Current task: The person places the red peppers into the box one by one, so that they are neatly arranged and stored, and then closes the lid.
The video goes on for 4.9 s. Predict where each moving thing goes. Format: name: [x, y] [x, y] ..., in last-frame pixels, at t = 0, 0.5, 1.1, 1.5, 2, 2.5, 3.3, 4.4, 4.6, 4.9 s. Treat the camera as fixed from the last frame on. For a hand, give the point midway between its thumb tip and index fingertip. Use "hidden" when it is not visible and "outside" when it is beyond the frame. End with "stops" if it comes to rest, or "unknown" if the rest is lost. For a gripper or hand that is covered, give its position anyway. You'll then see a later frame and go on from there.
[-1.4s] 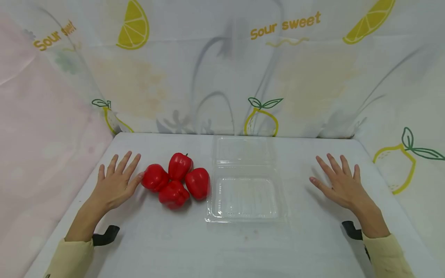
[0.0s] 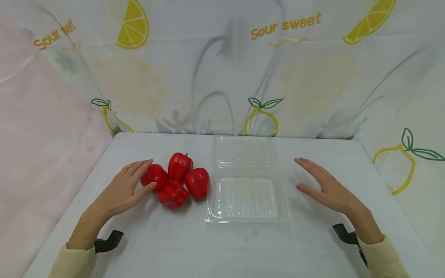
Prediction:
left hand: [149, 175] [149, 177] [150, 178] [151, 178] [150, 181] [151, 183] [149, 186] [150, 185] [149, 184] [152, 182]
right hand: [294, 174] [285, 181] [279, 189] [278, 193] unknown

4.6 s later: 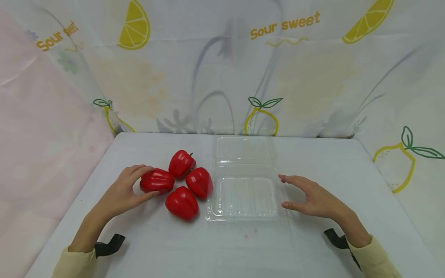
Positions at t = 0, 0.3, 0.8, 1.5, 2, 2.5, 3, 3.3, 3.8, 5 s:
red bell pepper: [157, 181] [160, 178] [175, 175] [200, 175] [216, 176] [233, 184] [243, 192] [253, 198] [260, 200] [265, 202]
left hand: [150, 183] [153, 181] [169, 179] [193, 177] [211, 177] [228, 185] [238, 194] [248, 200] [256, 202] [262, 204]

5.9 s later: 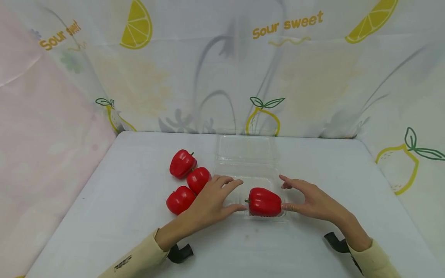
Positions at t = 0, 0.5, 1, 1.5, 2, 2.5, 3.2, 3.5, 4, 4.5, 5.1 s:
red bell pepper: [180, 200] [180, 200] [180, 200] [180, 200] [180, 200] [187, 202] [186, 201] [185, 202] [185, 202] [195, 196] [214, 186]
left hand: [238, 197] [218, 190] [199, 191] [190, 195] [181, 199] [177, 200] [175, 199] [175, 200] [172, 198] [181, 193] [202, 185]

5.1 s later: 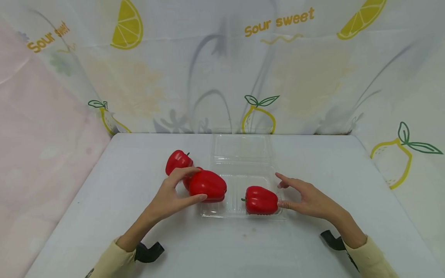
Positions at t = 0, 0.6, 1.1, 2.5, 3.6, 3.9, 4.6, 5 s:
red bell pepper: [208, 187] [221, 188] [226, 194] [226, 198] stops
left hand: [198, 185] [214, 190] [218, 196] [212, 197] [184, 179] [180, 174] [176, 167] [175, 165]

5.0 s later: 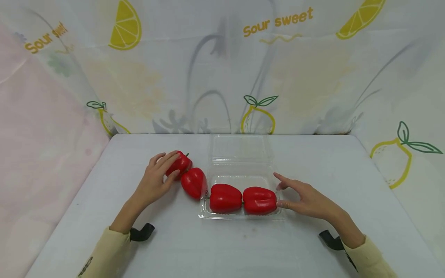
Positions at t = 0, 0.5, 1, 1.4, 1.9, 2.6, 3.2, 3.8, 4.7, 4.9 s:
red bell pepper: [179, 164] [180, 165] [179, 165] [178, 166] [174, 167] [174, 165] [173, 166] [172, 167] stops
left hand: [174, 166] [170, 167] [170, 166] [171, 165] [171, 168] [166, 168] [166, 168] [167, 168] [163, 169] [163, 168]

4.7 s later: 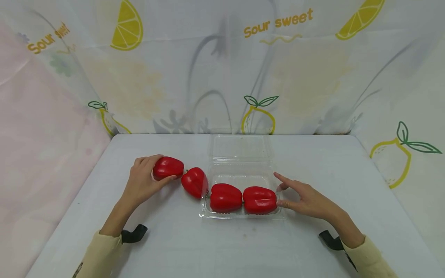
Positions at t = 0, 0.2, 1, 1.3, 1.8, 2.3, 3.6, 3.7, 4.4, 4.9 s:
red bell pepper: [168, 168] [170, 168] [177, 163] [184, 163] [197, 164] [213, 166] [242, 167] [244, 167] [253, 171] [255, 171]
left hand: [163, 168] [164, 168] [172, 163] [179, 163] [193, 165] [209, 166] [236, 170] [239, 170] [248, 174] [251, 173]

